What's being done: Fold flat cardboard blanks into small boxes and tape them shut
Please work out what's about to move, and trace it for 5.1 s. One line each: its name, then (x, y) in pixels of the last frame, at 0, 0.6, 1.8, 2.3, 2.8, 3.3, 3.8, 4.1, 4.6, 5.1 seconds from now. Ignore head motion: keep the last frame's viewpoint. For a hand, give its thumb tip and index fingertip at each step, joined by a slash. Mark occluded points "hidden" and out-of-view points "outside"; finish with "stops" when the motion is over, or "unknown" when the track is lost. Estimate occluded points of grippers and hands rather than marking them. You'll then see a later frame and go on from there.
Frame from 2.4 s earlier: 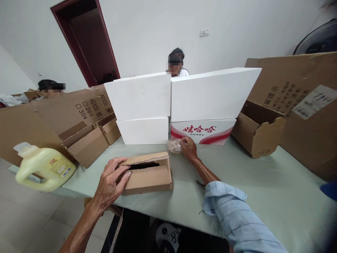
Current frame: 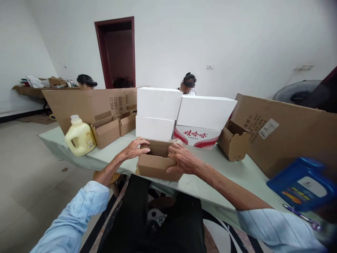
small brown cardboard box: (158, 162) (152, 162) (161, 162) (161, 157) (159, 165) (221, 162) (246, 159) (233, 146) (227, 142) (232, 134)
left hand: (149, 150)/(150, 146) (147, 160)/(153, 153) (148, 152)/(132, 137) (146, 145)/(138, 135) (142, 157)/(141, 152) (145, 163)/(144, 161) (144, 172)/(144, 171) stops
right hand: (165, 172)/(171, 162) (172, 169)/(180, 167) (183, 167)/(196, 156) (181, 161)/(181, 160) (184, 169)/(182, 172) (233, 190)/(237, 205) (249, 177)/(244, 182) (231, 159)/(235, 160) (228, 156)/(232, 154) (208, 171)/(208, 172)

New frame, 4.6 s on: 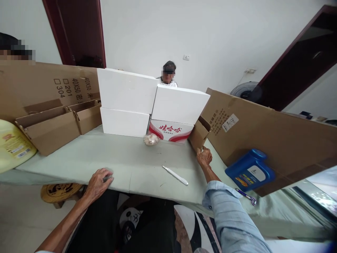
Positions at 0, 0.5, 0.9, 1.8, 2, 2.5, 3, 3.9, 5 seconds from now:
small brown cardboard box: (199, 136) (205, 129) stops
small brown cardboard box: (50, 131) (50, 131) (50, 131) (54, 128) (55, 128) (76, 147) (118, 179) (130, 165) (121, 171)
white utility knife: (176, 176) (176, 176) (176, 176) (176, 176) (176, 176) (176, 176) (176, 176) (176, 176) (140, 174)
left hand: (112, 177)/(112, 176) (111, 178)/(112, 176) (110, 178)/(112, 174) (46, 131)/(39, 122) (48, 130)/(43, 125) (48, 157)/(52, 159) (85, 163)/(80, 168) (104, 190)/(96, 151) (99, 193)/(91, 170)
right hand: (198, 148)/(201, 146) (180, 166)/(181, 166) (178, 178)/(177, 178) unknown

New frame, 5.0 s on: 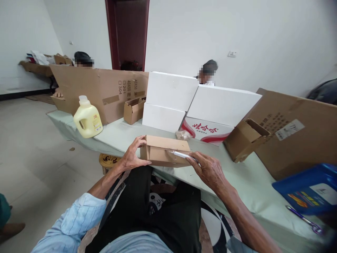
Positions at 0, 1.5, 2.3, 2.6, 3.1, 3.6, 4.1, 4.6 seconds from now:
white utility knife: (183, 155) (216, 175) stops
left hand: (150, 162)/(147, 145) (144, 163)/(148, 147) (154, 160)/(162, 147) (159, 157)/(163, 151) (166, 153)/(167, 155) (167, 151)/(166, 156) (167, 156)/(169, 153) (167, 151)/(168, 155)
right hand: (188, 158)/(188, 160) (204, 159)/(202, 156) (175, 154)/(173, 159) stops

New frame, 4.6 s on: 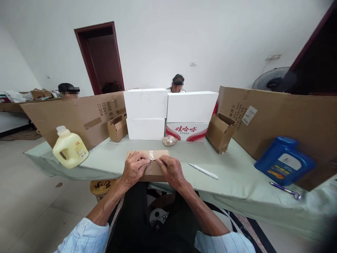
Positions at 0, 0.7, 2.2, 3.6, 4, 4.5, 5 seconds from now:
strip of clear tape: (152, 155) (152, 157) (145, 151) hidden hidden (146, 163) (148, 165)
left hand: (149, 161)/(151, 163) (147, 162)/(148, 166) (151, 152)/(150, 156) (147, 161)/(148, 164) (150, 169)/(150, 171) (147, 163)/(150, 158) (148, 159)/(148, 164)
right hand: (158, 159)/(158, 166) (158, 161)/(158, 168) (157, 168)/(154, 166) (155, 159)/(153, 163) stops

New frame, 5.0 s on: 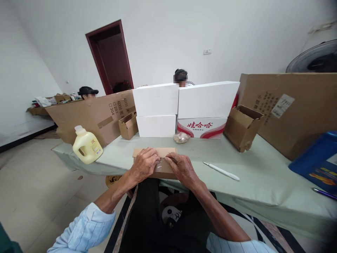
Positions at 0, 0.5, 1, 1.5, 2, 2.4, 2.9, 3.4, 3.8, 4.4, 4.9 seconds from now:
small brown cardboard box: (156, 163) (157, 163) (158, 164) (154, 167) (159, 162) (160, 164) (157, 163) (159, 158) (171, 153) (173, 155) (172, 156)
strip of clear tape: (159, 164) (159, 164) (157, 167) (153, 174) (148, 162) (154, 147) (163, 140) (180, 132) (184, 135) hidden hidden
left hand: (158, 158)/(159, 163) (159, 161)/(160, 163) (157, 165)/(157, 171) (153, 173)/(150, 178) (143, 159)/(140, 161) (153, 144)/(151, 146) (163, 137)/(160, 137) (181, 130)/(178, 129) (185, 137)/(184, 135) (185, 141)/(188, 132) (184, 141)/(185, 135)
right hand: (167, 158)/(165, 162) (167, 158)/(165, 162) (167, 157)/(165, 162) (164, 156)/(164, 163) (164, 143)/(164, 148) (166, 146)/(164, 147) (168, 158)/(167, 152) (169, 166)/(169, 157) (175, 162)/(174, 156) (171, 161)/(174, 157) (169, 161)/(172, 160)

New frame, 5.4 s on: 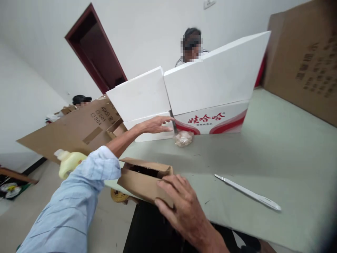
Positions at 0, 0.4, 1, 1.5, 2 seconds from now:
small brown cardboard box: (146, 182) (142, 196) (130, 212) (133, 212) (144, 200)
left hand: (171, 132)/(175, 123) (119, 178)/(124, 178) (116, 202)/(126, 187) (95, 230)/(111, 187) (120, 200)/(108, 176)
right hand: (160, 195)/(156, 186) (161, 194)/(154, 172) (145, 234)/(145, 234) (156, 222)/(156, 205) (170, 208)/(179, 180)

